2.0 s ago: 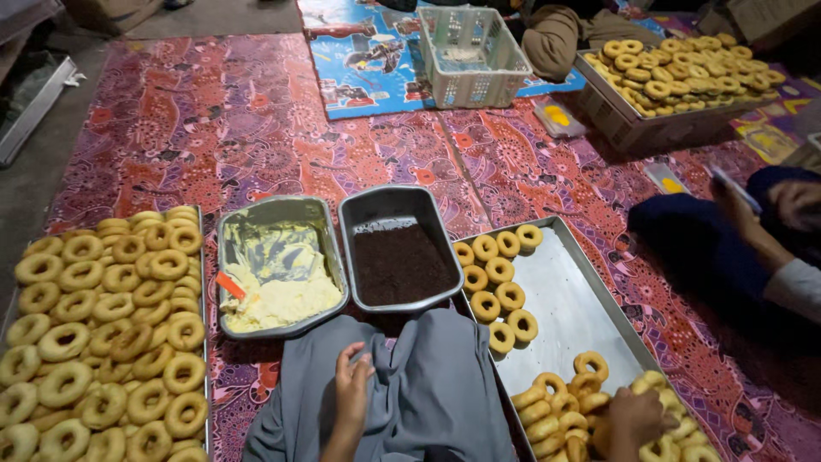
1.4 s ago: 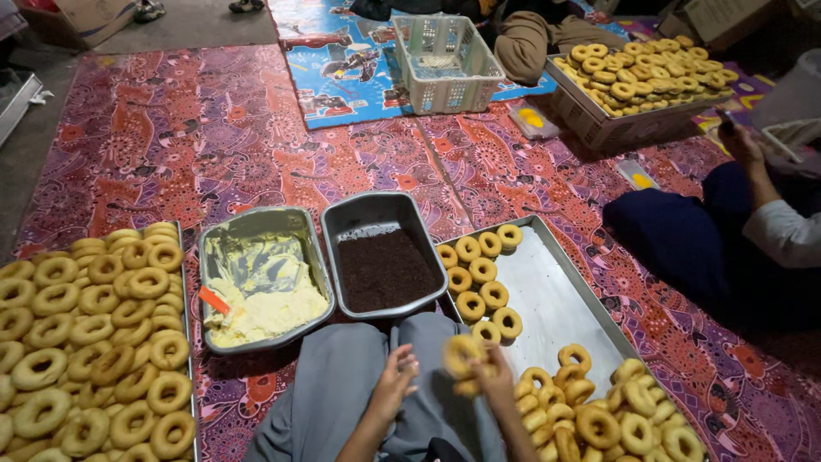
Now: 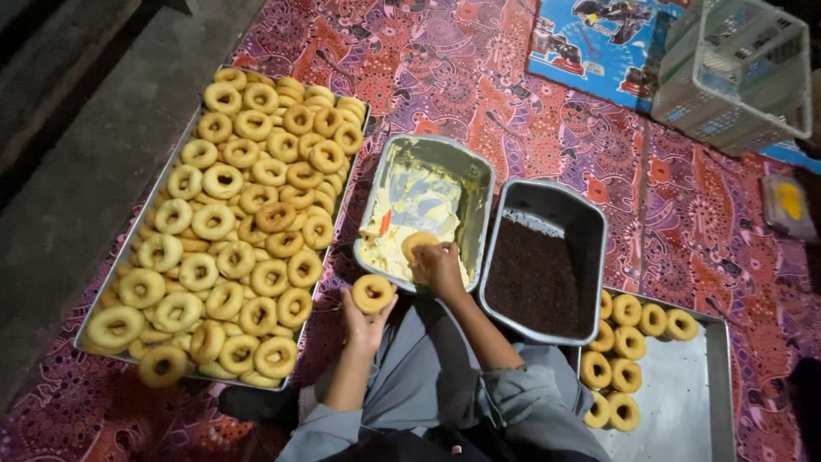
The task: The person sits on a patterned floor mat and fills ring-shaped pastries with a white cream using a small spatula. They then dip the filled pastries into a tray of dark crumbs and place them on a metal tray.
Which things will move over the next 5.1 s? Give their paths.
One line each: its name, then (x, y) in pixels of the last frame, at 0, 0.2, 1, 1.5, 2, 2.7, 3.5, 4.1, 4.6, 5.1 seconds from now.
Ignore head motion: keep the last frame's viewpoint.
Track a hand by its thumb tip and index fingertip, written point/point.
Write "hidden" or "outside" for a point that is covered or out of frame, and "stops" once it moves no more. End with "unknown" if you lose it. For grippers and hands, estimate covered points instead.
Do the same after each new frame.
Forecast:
golden ring pastry: (419, 248) (407, 252) (411, 250) (422, 266) (444, 302) (424, 312) (451, 317) (470, 332) (560, 295) (580, 285)
golden ring pastry: (372, 294) (374, 291) (367, 292) (373, 298) (391, 294) (394, 304) (394, 302) (410, 306) (503, 293) (508, 279)
left hand: (342, 293)/(371, 281) (345, 288)/(370, 278) (362, 288)/(364, 279) (348, 285)/(378, 285) (375, 297)/(383, 283) (381, 300)/(397, 286) (373, 305)/(382, 291) (393, 310)/(403, 297) (496, 293)/(495, 291) (497, 271)/(504, 273)
right hand: (413, 265)/(416, 253) (409, 269)/(408, 254) (412, 260)/(408, 252) (443, 260)/(436, 248) (460, 291)/(452, 277) (415, 320)/(412, 299) (440, 325)/(430, 305) (449, 340)/(445, 316) (531, 300)/(531, 293) (558, 294)/(555, 286)

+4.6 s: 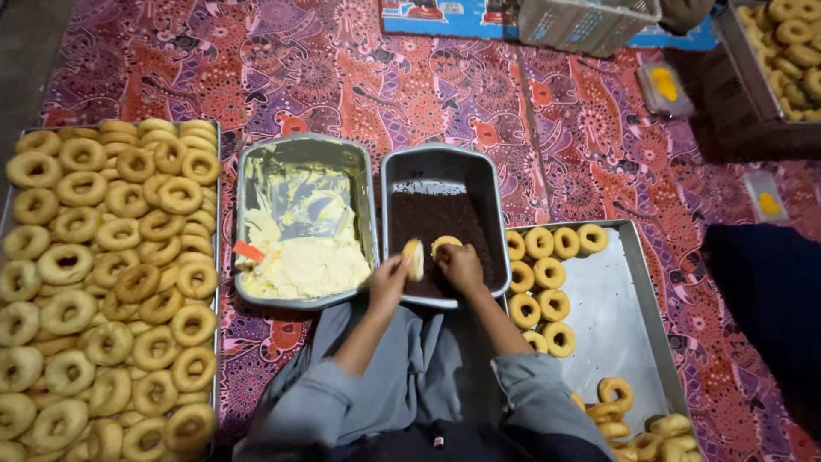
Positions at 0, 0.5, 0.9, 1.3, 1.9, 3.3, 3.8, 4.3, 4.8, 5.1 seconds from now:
golden ring pastry: (446, 249) (449, 243) (444, 249) (568, 271) (617, 231) (610, 229) stops
golden ring pastry: (413, 259) (420, 243) (439, 264) (561, 282) hidden hidden hidden hidden hidden hidden
golden ring pastry: (614, 394) (614, 394) (614, 394) (614, 394) hidden (625, 334) (606, 323) (556, 309) (401, 349) (305, 342)
golden ring pastry: hidden hidden hidden hidden hidden hidden hidden (498, 324) (355, 318) (312, 330)
left hand: (406, 262)/(406, 260) (407, 239)/(415, 237) (423, 252)/(435, 245) (444, 270)/(429, 242) (386, 296)/(386, 292) (387, 333)/(387, 333) (395, 340)/(396, 338) (449, 344)/(450, 329) (354, 316)/(351, 302) (292, 329)/(312, 312)
right hand: (444, 256)/(443, 249) (463, 243)/(458, 236) (466, 247)/(475, 232) (572, 264)/(562, 266) (616, 222)/(618, 242) (612, 333)/(617, 328) (575, 344)/(596, 323) (547, 331)/(522, 313) (404, 336)/(402, 297) (322, 363)/(309, 333)

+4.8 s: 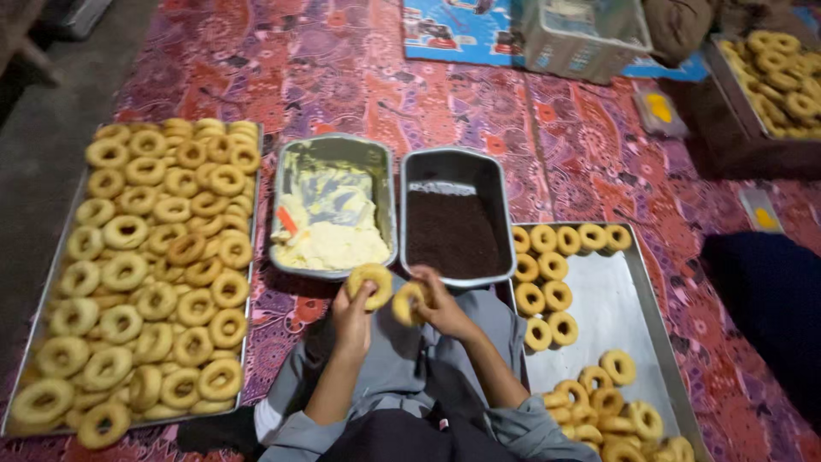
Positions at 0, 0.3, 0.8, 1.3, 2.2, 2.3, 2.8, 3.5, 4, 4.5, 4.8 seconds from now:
golden ring pastry: (410, 303) (328, 287) (314, 225) (318, 234) (326, 244) (304, 248) (350, 258) (478, 242) (449, 229) (593, 255) (575, 256)
golden ring pastry: (369, 286) (328, 303) (308, 287) (309, 283) (313, 286) (310, 284) (347, 282) (432, 234) (440, 248) (585, 273) hidden
left hand: (369, 284)/(367, 272) (311, 300)/(329, 287) (288, 292)/(300, 279) (284, 290)/(301, 275) (297, 289)/(304, 275) (284, 289)/(306, 272) (332, 282)/(346, 269) (429, 233)/(429, 241) (428, 248)/(438, 238) (429, 257)/(421, 239) (395, 282)/(394, 268)
right hand: (414, 305)/(413, 268) (339, 319)/(329, 290) (327, 247)/(323, 231) (333, 252)/(323, 244) (338, 252)/(330, 245) (327, 270)/(318, 257) (367, 281)/(362, 269) (491, 255)/(482, 238) (459, 235)/(476, 218) (591, 261)/(600, 265) (571, 258)/(578, 261)

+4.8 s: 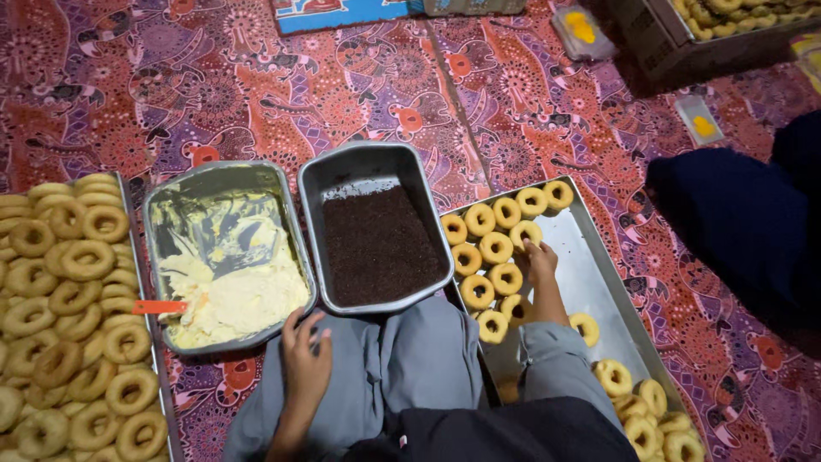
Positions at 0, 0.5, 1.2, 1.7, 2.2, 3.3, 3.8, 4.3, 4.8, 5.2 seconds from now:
golden ring pastry: hidden hidden (583, 331) (348, 367) (222, 370) (231, 321) (298, 312) (417, 249) (375, 251) (469, 255)
golden ring pastry: (581, 330) (577, 326) (568, 319) (321, 369) (249, 376) (244, 354) (306, 326) (377, 262) (371, 268) (463, 266)
left hand: (327, 332)/(322, 316) (305, 345)/(301, 330) (324, 381)/(326, 369) (298, 350)/(319, 328) (222, 373)/(239, 355) (219, 362)/(233, 341) (283, 328)/(299, 310) (377, 262)/(376, 249) (364, 258)/(375, 247) (397, 258)/(377, 239)
right hand: (523, 233)/(532, 232) (570, 320)/(593, 310) (566, 310)/(605, 311) (354, 354)/(348, 331) (249, 373)/(236, 361) (247, 328)/(240, 316) (316, 321)/(315, 307) (439, 242)/(430, 239) (392, 259)/(399, 241) (484, 258)/(479, 254)

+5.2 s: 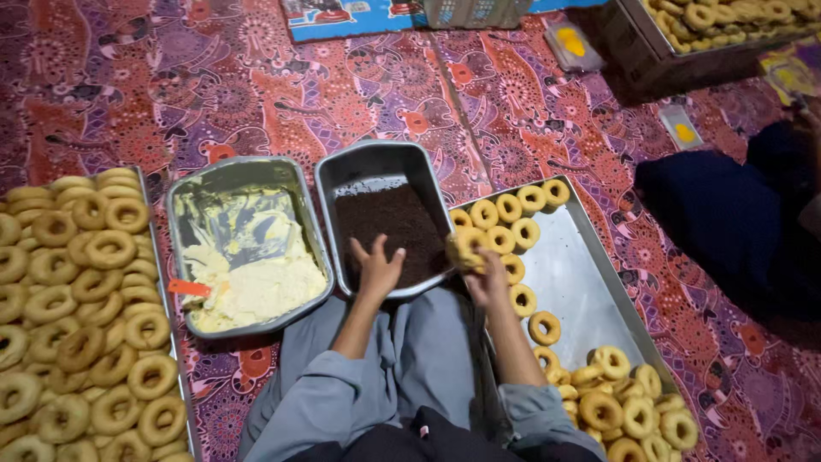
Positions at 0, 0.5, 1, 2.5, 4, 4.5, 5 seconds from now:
golden ring pastry: (470, 246) (528, 263) stops
darker golden ring pastry: (544, 329) (544, 329) (552, 329) (240, 306) (240, 295) (202, 345) (222, 346)
golden ring pastry: hidden hidden hidden (266, 346) (234, 342) (226, 349) (244, 349)
left hand: (401, 251)/(381, 234) (350, 257)/(340, 243) (338, 275)/(332, 259) (240, 355)/(252, 337) (223, 358)/(227, 338) (210, 359)/(221, 335) (235, 349)/(239, 331)
right hand: (483, 250)/(478, 247) (531, 259)/(537, 262) (544, 321)/(560, 314) (261, 318)/(256, 308) (250, 311)/(242, 301) (244, 355)/(223, 346) (263, 348)/(241, 339)

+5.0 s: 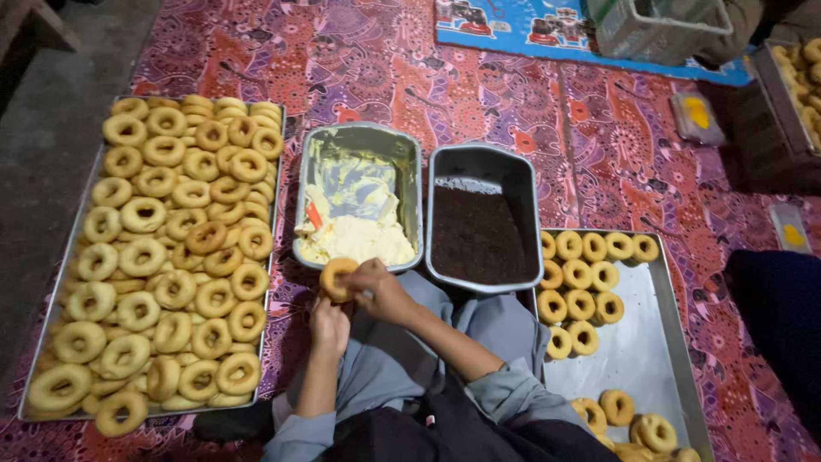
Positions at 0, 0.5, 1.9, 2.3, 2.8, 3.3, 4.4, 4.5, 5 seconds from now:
darker golden ring pastry: (340, 277) (468, 246) (605, 311) (604, 336) stops
golden ring pastry: (333, 291) (432, 263) (597, 321) hidden hidden hidden hidden hidden hidden
golden ring pastry: hidden hidden hidden hidden hidden (482, 314) (327, 252) (311, 275) (323, 259)
golden ring pastry: hidden hidden hidden hidden hidden (462, 335) (322, 291) (315, 296) (322, 284)
left hand: (328, 289)/(333, 275) (423, 263)/(431, 257) (465, 258)/(463, 251) (451, 270)/(454, 261) (422, 312)/(427, 305) (452, 313)/(455, 301) (292, 290)/(316, 277) (293, 285)/(319, 268) (304, 286)/(316, 270)
right hand: (360, 294)/(347, 279) (468, 258)/(470, 247) (611, 315)/(609, 315) (611, 332)/(611, 335) (542, 418)/(556, 399) (486, 329)/(482, 316) (333, 263)/(329, 251) (325, 287)/(319, 272) (334, 276)/(327, 263)

